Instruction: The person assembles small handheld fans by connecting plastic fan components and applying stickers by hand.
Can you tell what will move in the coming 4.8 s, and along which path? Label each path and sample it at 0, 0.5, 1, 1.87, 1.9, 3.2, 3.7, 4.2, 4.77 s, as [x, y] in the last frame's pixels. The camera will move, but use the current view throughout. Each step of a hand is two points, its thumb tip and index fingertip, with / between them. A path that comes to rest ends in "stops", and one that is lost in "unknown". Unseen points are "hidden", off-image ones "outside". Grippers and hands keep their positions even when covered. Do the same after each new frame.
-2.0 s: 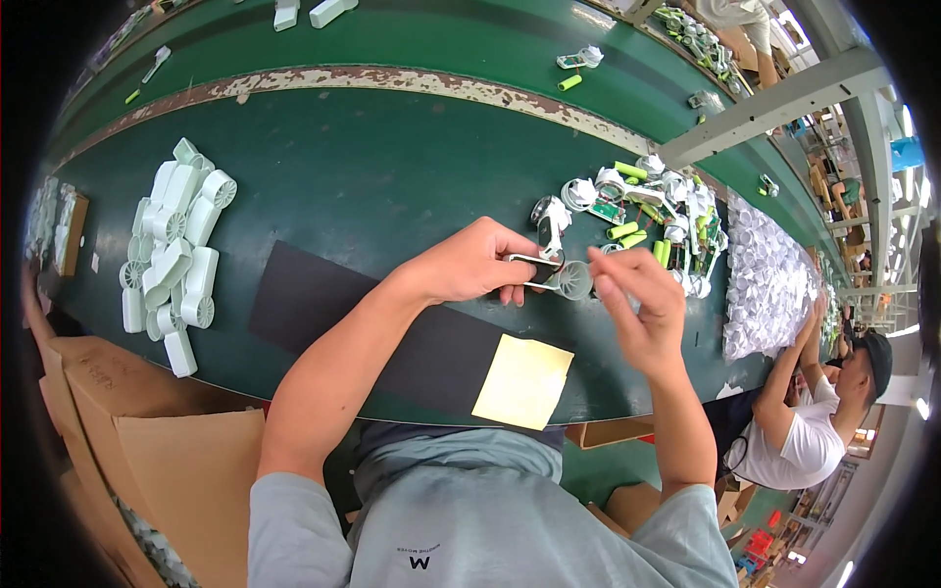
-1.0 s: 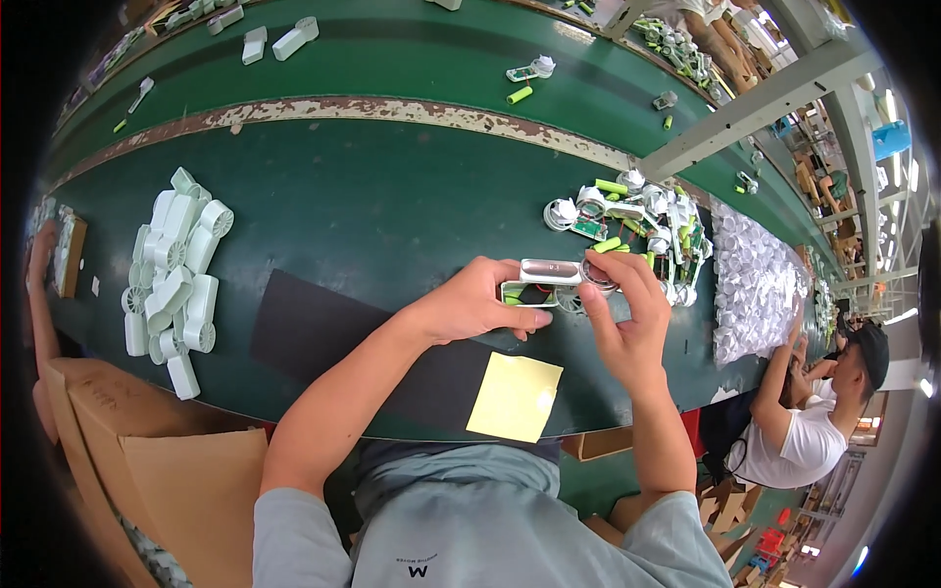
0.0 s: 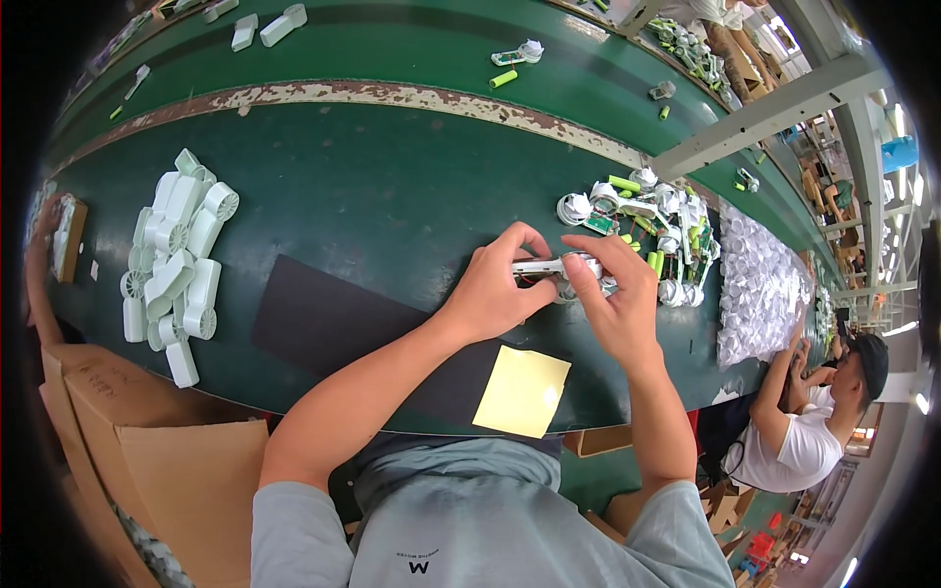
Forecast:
pale green fan back shell: [550, 284] [560, 291] [560, 289] [566, 283] [567, 279] [611, 282] [613, 285] [616, 291] [609, 274]
fan motor assembly with wired battery: [556, 268] [566, 263] [564, 266] [563, 272] [561, 270] [578, 273] hidden hidden [555, 278]
left hand: [564, 286]/[541, 254] [571, 305]/[562, 284] [568, 302]/[560, 275] [566, 293]/[561, 270] [565, 288]/[560, 268] [577, 328]/[563, 276] [562, 324]/[535, 294] [561, 324]/[568, 283] [553, 295]/[547, 280]
right hand: [569, 262]/[575, 239] [597, 264]/[594, 248] [595, 275]/[595, 261] [589, 289]/[592, 267] [583, 290]/[587, 266] [653, 251]/[597, 258] [642, 257]/[590, 267] [634, 266]/[586, 275] [623, 263]/[579, 245]

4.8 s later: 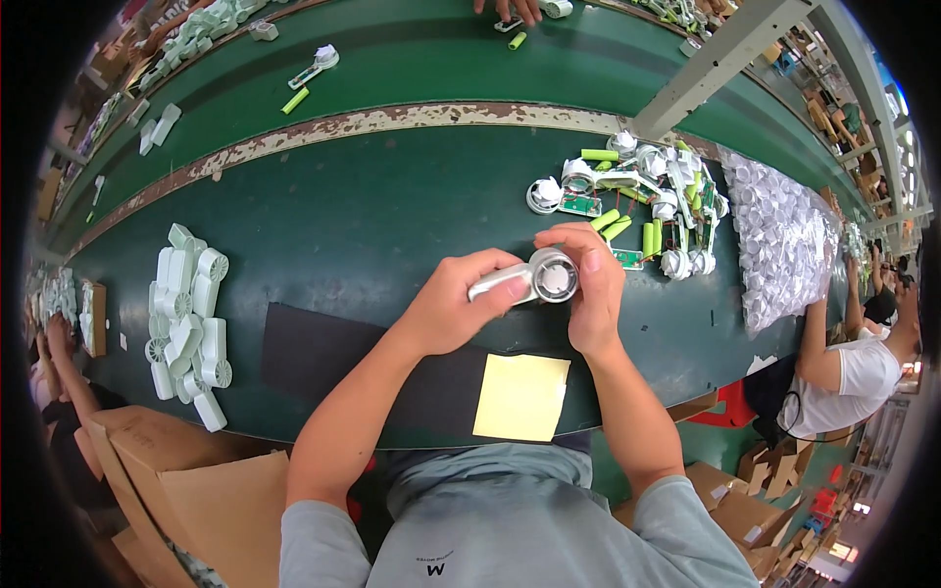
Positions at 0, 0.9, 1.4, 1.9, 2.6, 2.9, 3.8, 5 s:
pale green fan back shell: [523, 285] [524, 279] [524, 275] [490, 25] stops
pale green fan back shell: hidden hidden hidden hidden hidden hidden [271, 215] [520, 270]
fan motor assembly with wired battery: [704, 107] [704, 107] [704, 107] [704, 107] [704, 107] [566, 45] [644, 273] [566, 213]

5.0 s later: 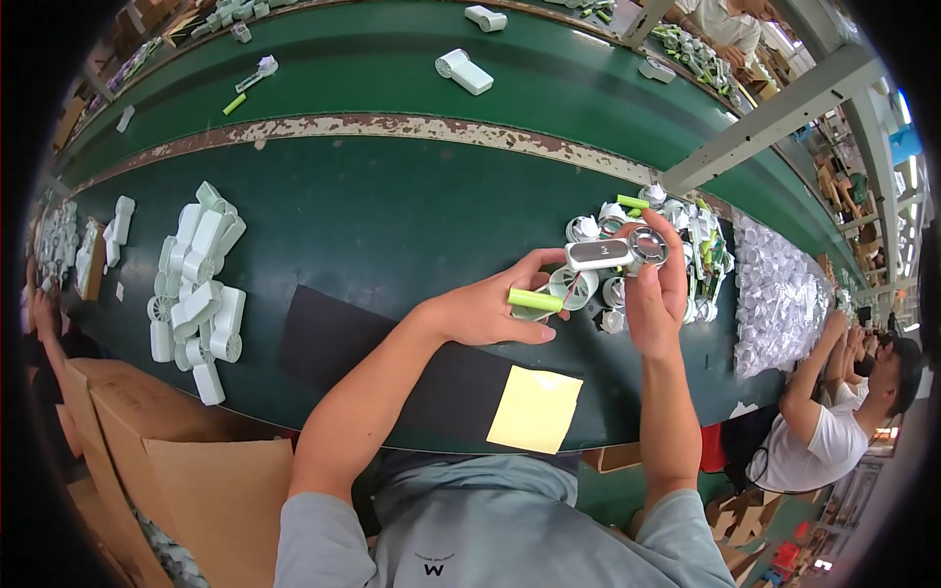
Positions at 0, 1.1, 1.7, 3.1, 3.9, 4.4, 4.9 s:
pale green fan back shell: [556, 294] [570, 310] [551, 246] [537, 251] [569, 316] [552, 318] [575, 312]
fan motor assembly with wired battery: [617, 251] [615, 275] [528, 226] [648, 241] [568, 271] stops
small black foam sticker: hidden hidden hidden hidden [590, 325] [554, 316] [561, 308]
left hand: [556, 335]/[574, 260] [557, 307]/[578, 293] [545, 249]/[561, 251] [532, 257]/[535, 251] [546, 319]/[571, 307] [546, 318]/[560, 328] [550, 309]/[567, 312]
right hand: [650, 269]/[646, 212] [635, 287]/[638, 240] [554, 352]/[555, 347] [516, 406]/[521, 387] [596, 340]/[605, 327] [568, 326]/[570, 316] [616, 310]/[616, 287]

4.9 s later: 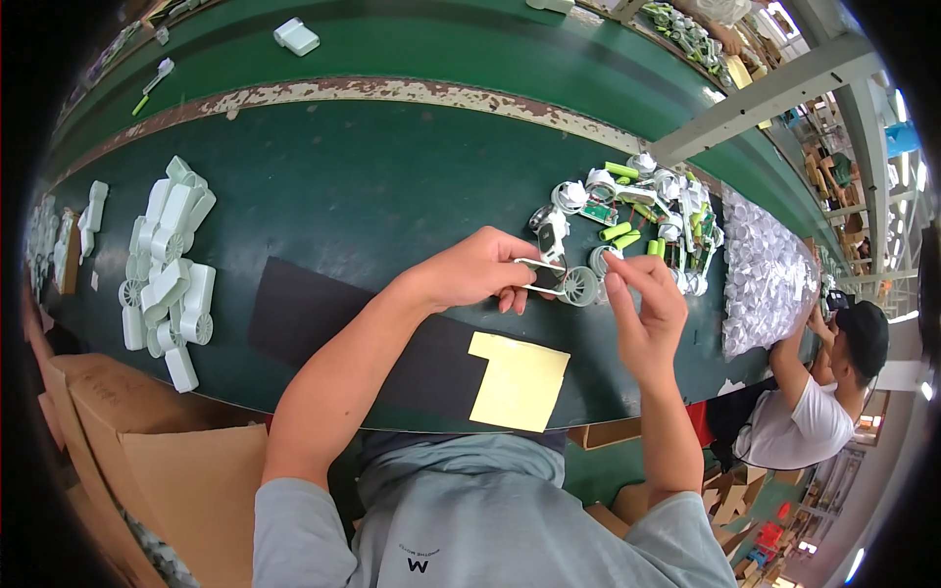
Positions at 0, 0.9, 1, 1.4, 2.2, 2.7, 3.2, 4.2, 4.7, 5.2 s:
pale green fan back shell: [560, 282] [564, 294] [556, 277] [556, 287] [560, 286] [564, 286] [562, 276] [571, 251] [594, 275] [566, 267]
fan motor assembly with wired battery: [550, 234] [592, 257] [599, 250] [574, 265] [565, 266] [574, 270] [574, 258] [572, 233] [572, 249] [571, 264]
left hand: [534, 279]/[552, 282] [558, 291]/[578, 278] [555, 277]/[570, 264] [569, 305]/[571, 289] [568, 296]/[564, 283] [544, 297]/[542, 280] [539, 282]/[538, 266] [552, 283]/[545, 239] [561, 310]/[561, 265] [544, 263]/[543, 271]
right hand: [604, 280]/[605, 255] [614, 245]/[583, 234] [625, 247]/[611, 232] [595, 263]/[594, 247] [606, 286]/[581, 254] [574, 295]/[569, 255] [570, 293]/[569, 250] [589, 240]/[578, 226] [630, 246]/[585, 255] [607, 238]/[558, 243]

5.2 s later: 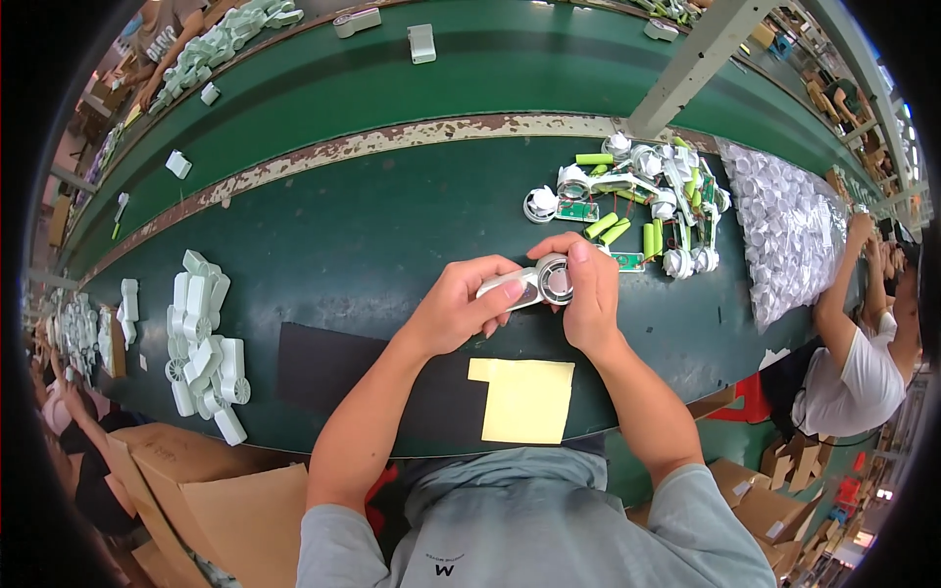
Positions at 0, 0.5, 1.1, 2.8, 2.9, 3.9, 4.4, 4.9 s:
pale green fan back shell: [525, 288] [530, 292] [451, 322] [406, 297] [394, 297] [308, 62] stops
fan motor assembly with wired battery: [529, 284] [535, 297] [446, 317] [406, 308] [394, 308] [304, 56] stops
fan motor assembly with wired battery: [557, 207] [557, 207] [557, 207] [557, 207] [557, 207] [557, 207] [539, 247] [563, 237]
left hand: [520, 282]/[528, 287] [528, 300]/[537, 289] [500, 259]/[528, 286] [517, 282]/[518, 262] [514, 278]/[514, 259] [466, 207]/[457, 239] [254, 251]/[221, 207] [260, 242]/[224, 227]
right hand: [579, 242]/[538, 256] [598, 251]/[547, 257] [573, 258]/[537, 255] [566, 246]/[539, 223] [559, 247]/[536, 220] [566, 243]/[567, 198] [548, 271]/[552, 238] [555, 237]/[567, 187]

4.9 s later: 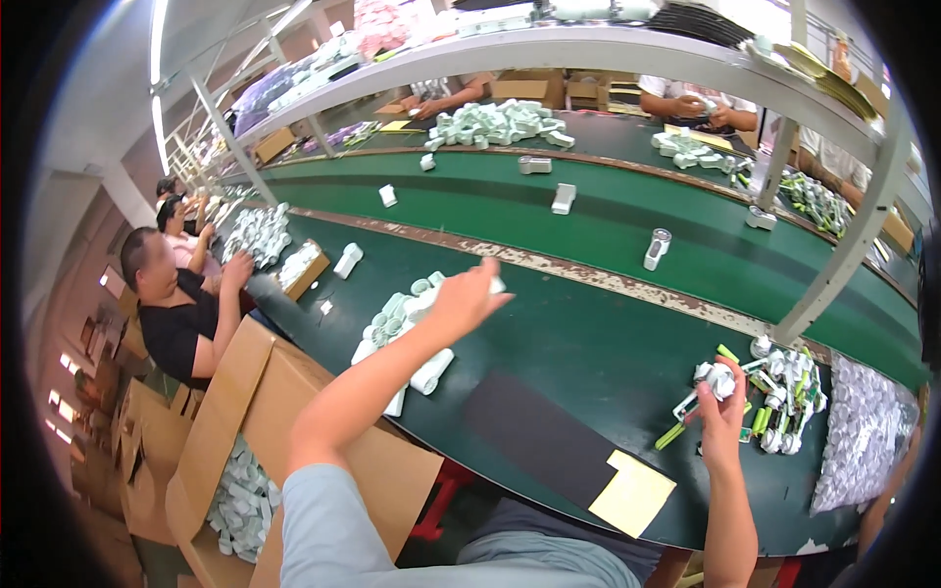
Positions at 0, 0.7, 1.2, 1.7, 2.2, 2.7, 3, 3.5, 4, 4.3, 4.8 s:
pale green fan back shell: [493, 285] [628, 397] [678, 384] [673, 411] [672, 416] [673, 426] [676, 431] [670, 419] [669, 378] [674, 383] [678, 389]
fan motor assembly with wired battery: [707, 388] [705, 397] [709, 414] [714, 402] [722, 402] [725, 407] [729, 413] [719, 414] [656, 343] [650, 352] [657, 356]
left hand: [511, 302]/[491, 276] [630, 384]/[631, 365] [674, 385]/[678, 373] [674, 395]/[688, 410] [667, 405]/[686, 405] [672, 420]/[686, 410] [671, 429]/[686, 416] [670, 415]/[688, 409] [671, 381]/[679, 390] [673, 385]/[677, 397] [673, 393]/[675, 409]
right hand: [704, 385]/[721, 358] [699, 399]/[723, 374] [710, 416]/[728, 385] [707, 406]/[733, 382] [716, 405]/[742, 380] [722, 410]/[746, 384] [724, 416]/[747, 388] [716, 412]/[740, 385] [614, 478]/[620, 463] [606, 480]/[616, 466] [626, 506]/[634, 494]

